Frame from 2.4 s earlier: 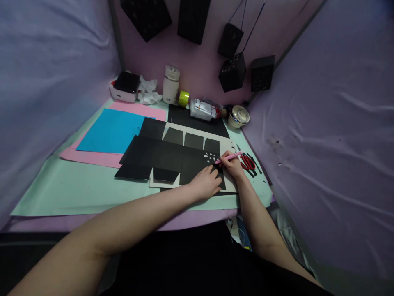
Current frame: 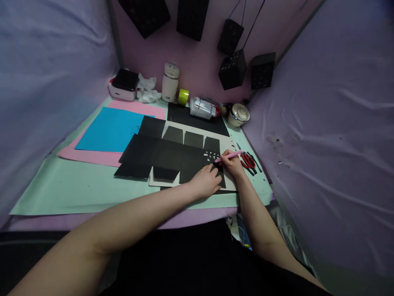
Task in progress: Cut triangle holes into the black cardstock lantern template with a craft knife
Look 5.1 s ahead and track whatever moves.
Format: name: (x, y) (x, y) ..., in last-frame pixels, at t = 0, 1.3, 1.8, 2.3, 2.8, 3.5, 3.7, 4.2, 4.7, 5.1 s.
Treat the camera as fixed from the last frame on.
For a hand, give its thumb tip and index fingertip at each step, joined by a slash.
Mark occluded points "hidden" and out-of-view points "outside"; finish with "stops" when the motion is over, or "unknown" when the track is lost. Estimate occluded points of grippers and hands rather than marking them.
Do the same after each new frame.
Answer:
pink craft knife: (228, 155) (230, 154) (235, 155) (237, 154) (233, 158) (232, 159) (231, 160) (230, 161) stops
right hand: (220, 155)/(223, 159) (222, 153)/(226, 158) (225, 152)/(229, 157) (229, 151)/(227, 152) (224, 156)/(223, 157) (222, 158)/(222, 160) (222, 157)/(221, 160) (221, 158)/(221, 161) stops

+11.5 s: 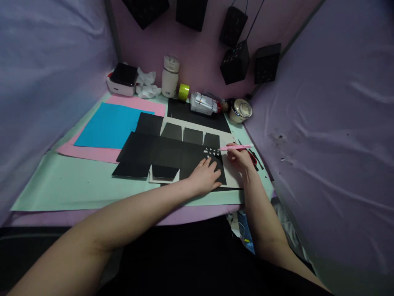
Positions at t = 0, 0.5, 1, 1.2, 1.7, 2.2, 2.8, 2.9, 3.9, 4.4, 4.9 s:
pink craft knife: (236, 147) (231, 149) (230, 149) (230, 147) (230, 148) (230, 147) (233, 154) (232, 153) (228, 153) stops
right hand: (228, 149)/(228, 146) (225, 150)/(224, 152) (224, 149)/(223, 151) (224, 148)/(223, 150) (224, 147)/(223, 150) (224, 148)/(224, 151) (225, 151)/(227, 157) (224, 149)/(224, 154) (219, 149)/(223, 156) stops

